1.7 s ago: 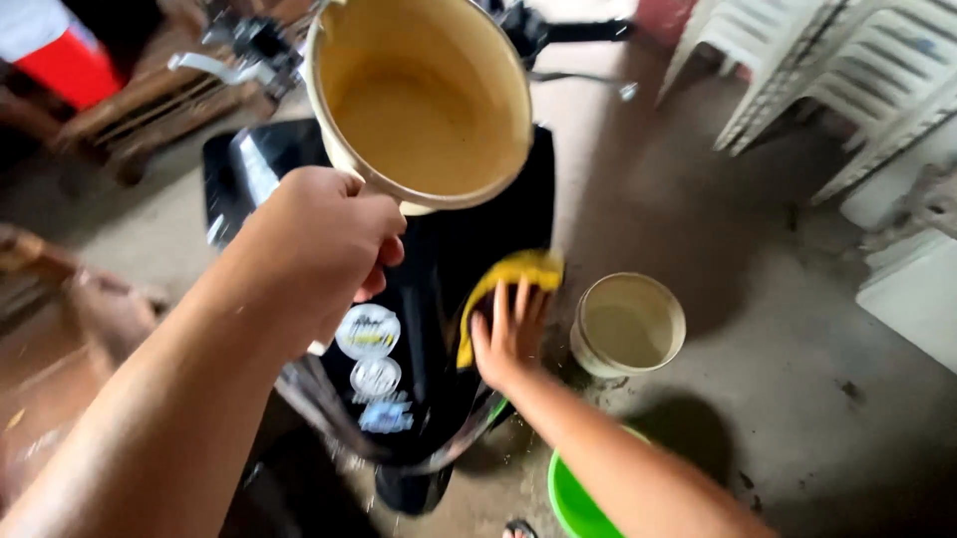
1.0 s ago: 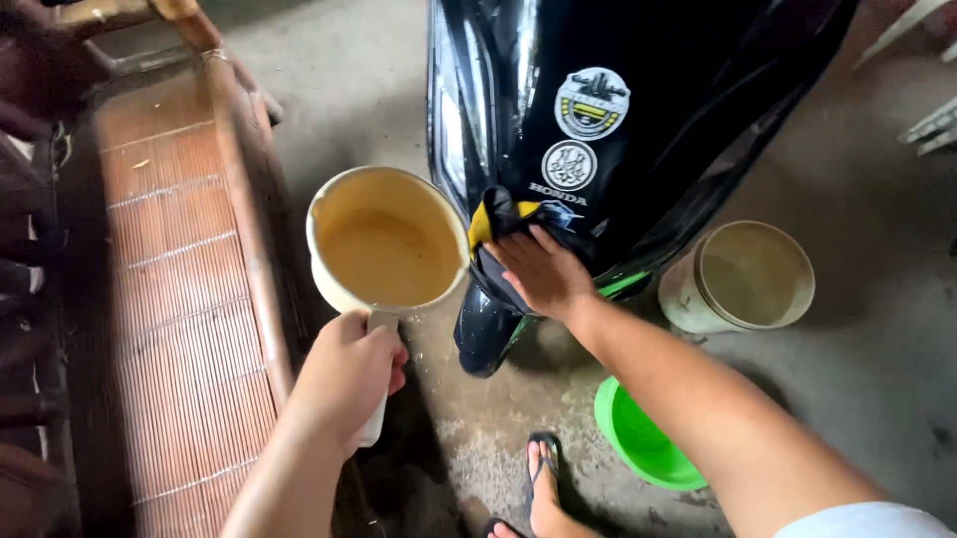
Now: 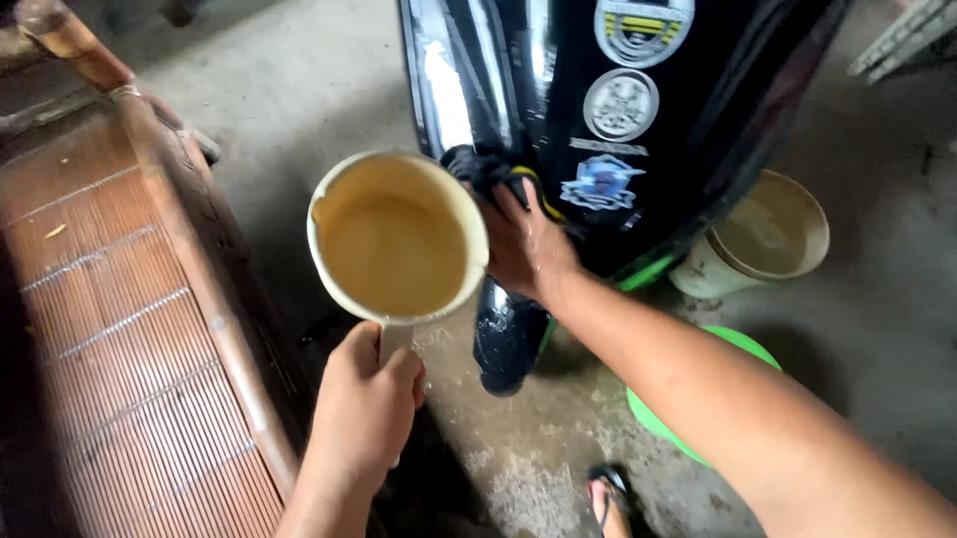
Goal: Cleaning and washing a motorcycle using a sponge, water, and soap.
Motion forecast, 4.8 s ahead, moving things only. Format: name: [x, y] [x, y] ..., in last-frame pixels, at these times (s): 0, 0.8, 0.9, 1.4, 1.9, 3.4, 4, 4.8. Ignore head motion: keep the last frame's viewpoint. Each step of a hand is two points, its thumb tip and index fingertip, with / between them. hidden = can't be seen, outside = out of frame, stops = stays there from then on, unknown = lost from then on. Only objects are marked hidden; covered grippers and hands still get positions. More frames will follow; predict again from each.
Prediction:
cream plastic water dipper: [396, 241] [321, 127] [328, 98] outside outside outside outside [684, 274]
yellow and gray cloth: [501, 187] [458, 198] [453, 190] outside outside [554, 23] outside [642, 150]
left hand: [409, 348]/[414, 359] [339, 224]/[332, 219] [347, 198]/[335, 189] [341, 48]/[309, 52] [330, 13]/[300, 29] outside [524, 47]/[526, 75] [723, 368]/[705, 360]
right hand: [486, 255]/[469, 210] [463, 233]/[444, 189] [460, 229]/[451, 195] [384, 35]/outside outside [529, 42]/outside [581, 37]/outside [675, 143]/[643, 172]

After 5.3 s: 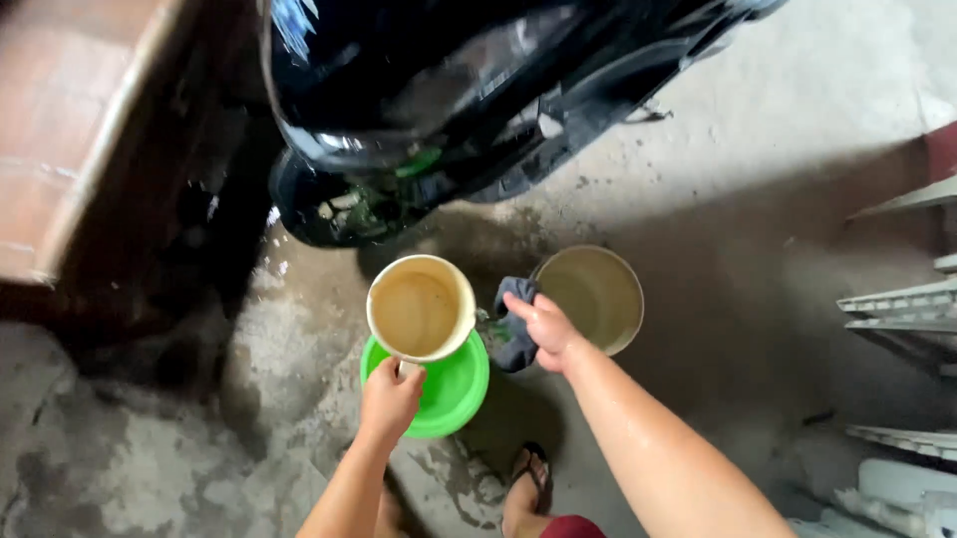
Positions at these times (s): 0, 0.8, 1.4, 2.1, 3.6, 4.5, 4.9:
cream plastic water dipper: [420, 309] [410, 358] [423, 358] [477, 314] [945, 6] outside outside
yellow and gray cloth: [514, 323] [467, 350] [487, 333] [612, 294] outside outside outside
left hand: [417, 367]/[414, 366] [412, 391]/[408, 394] [421, 386]/[411, 396] [466, 362]/[447, 378] [939, 72]/[915, 111] outside outside
right hand: [508, 292]/[500, 295] [488, 332]/[466, 340] [484, 348]/[486, 346] [639, 288]/[610, 277] outside outside outside

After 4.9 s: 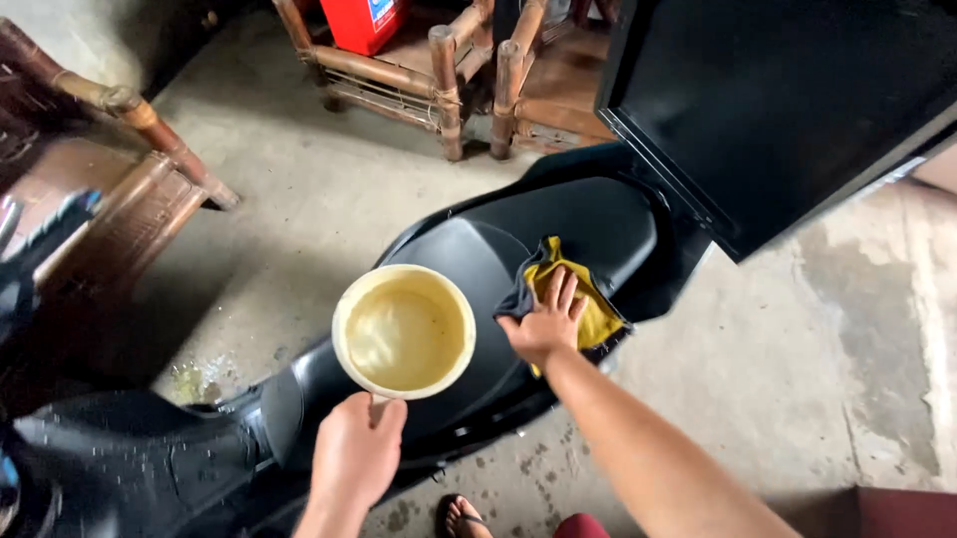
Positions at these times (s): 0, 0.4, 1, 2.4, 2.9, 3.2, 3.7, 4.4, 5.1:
cream plastic water dipper: [404, 333] [435, 261] [431, 236] [305, 350] [257, 444] [249, 422] [328, 319] [257, 375] [233, 450]
yellow and gray cloth: [562, 299] [549, 223] [583, 217] [420, 338] [366, 327] [351, 350] [459, 264] [373, 311] [406, 358]
left hand: [395, 402]/[387, 425] [426, 316]/[412, 332] [441, 286]/[433, 311] [322, 411]/[314, 427] [286, 502]/[285, 530] [276, 480]/[273, 506] [345, 377]/[337, 395] [291, 421]/[293, 444] [279, 491]/[288, 514]
right hand: [502, 317]/[535, 293] [491, 235]/[504, 200] [548, 233]/[553, 232] [407, 394]/[383, 374] [317, 367]/[318, 336] [344, 416]/[305, 386] [445, 314]/[441, 254] [337, 378]/[323, 338] [424, 412]/[392, 414]

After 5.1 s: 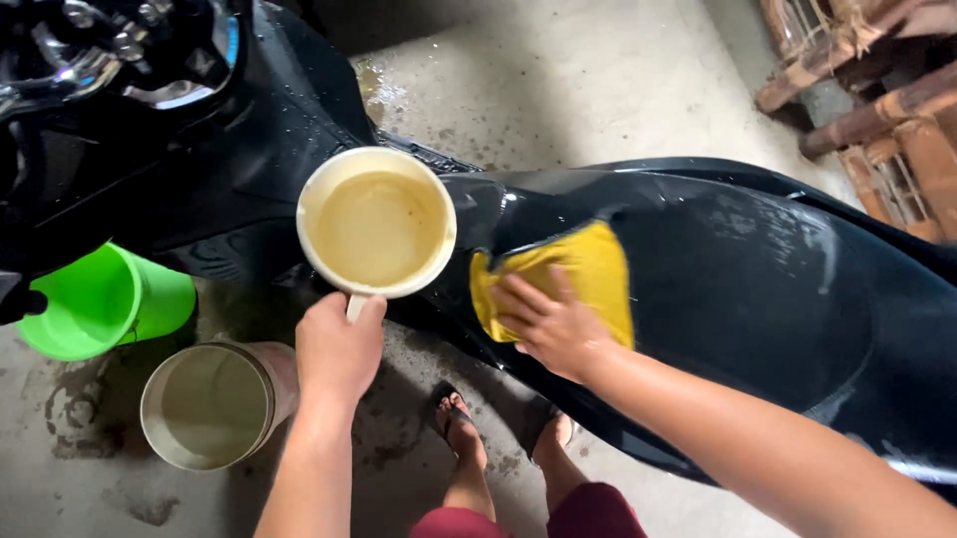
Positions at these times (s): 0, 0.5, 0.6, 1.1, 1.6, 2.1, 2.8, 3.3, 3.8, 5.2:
cream plastic water dipper: [375, 224] [303, 269] [287, 276] [256, 237] [84, 22] outside outside outside outside outside
yellow and gray cloth: [556, 287] [481, 229] [470, 231] [479, 214] [434, 157] outside outside [256, 90] outside outside
left hand: [377, 295]/[367, 315] [310, 343]/[304, 358] [289, 350]/[284, 363] [237, 334]/[230, 335] [102, 200]/[108, 231] outside outside outside outside outside
right hand: [524, 345]/[498, 315] [439, 261]/[418, 230] [427, 263]/[416, 227] [429, 200]/[429, 195] [474, 116]/[450, 99] outside outside [277, 50]/[253, 22] [46, 26]/[90, 40] outside

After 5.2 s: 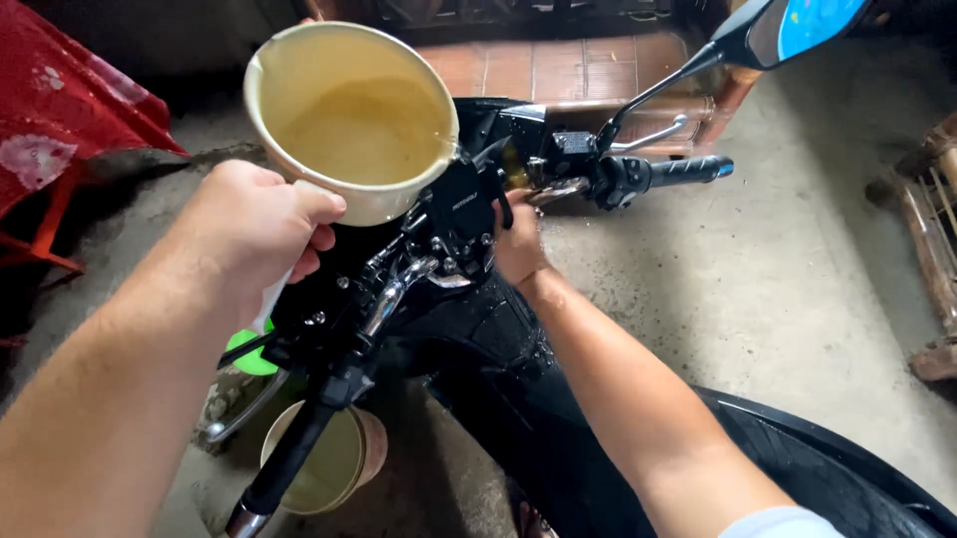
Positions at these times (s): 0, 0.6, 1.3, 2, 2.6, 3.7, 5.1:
cream plastic water dipper: [353, 123] [356, 106] [361, 100] [429, 78] [465, 88] [529, 25] outside
yellow and gray cloth: [511, 172] [494, 258] [503, 239] [535, 192] [538, 208] [781, 86] [636, 62]
left hand: [338, 203]/[334, 218] [341, 182]/[343, 195] [347, 174]/[346, 195] [403, 162]/[394, 171] [437, 166]/[429, 173] [499, 100]/[496, 115] outside
right hand: [506, 197]/[472, 192] [454, 257]/[477, 228] [490, 193]/[495, 188] [527, 219]/[541, 163] [572, 161]/[580, 177] [818, 68]/[823, 44] [656, 5]/[696, 5]

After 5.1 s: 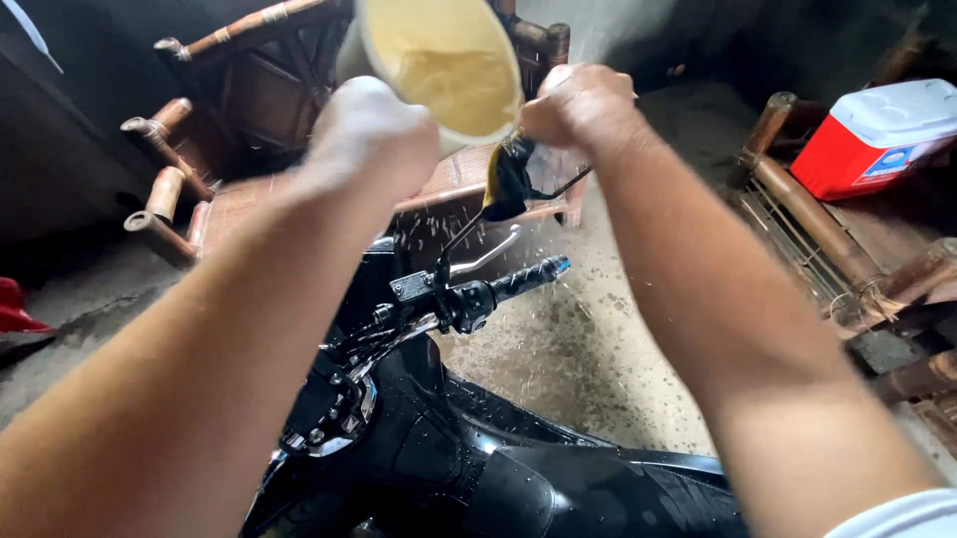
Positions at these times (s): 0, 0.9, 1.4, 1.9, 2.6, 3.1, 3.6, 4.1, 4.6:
cream plastic water dipper: [431, 72] [433, 69] [411, 95] [398, 107] outside outside hidden hidden hidden
yellow and gray cloth: [516, 167] [538, 124] [578, 107] [588, 217] [356, 365] outside outside outside outside
left hand: [398, 130]/[402, 132] [417, 128]/[430, 135] [398, 168]/[404, 181] [381, 186]/[384, 204] outside outside unknown
right hand: [520, 121]/[553, 115] [571, 85]/[571, 78] [594, 111]/[581, 120] [588, 209]/[561, 197] [364, 411]/[348, 402] outside outside outside outside

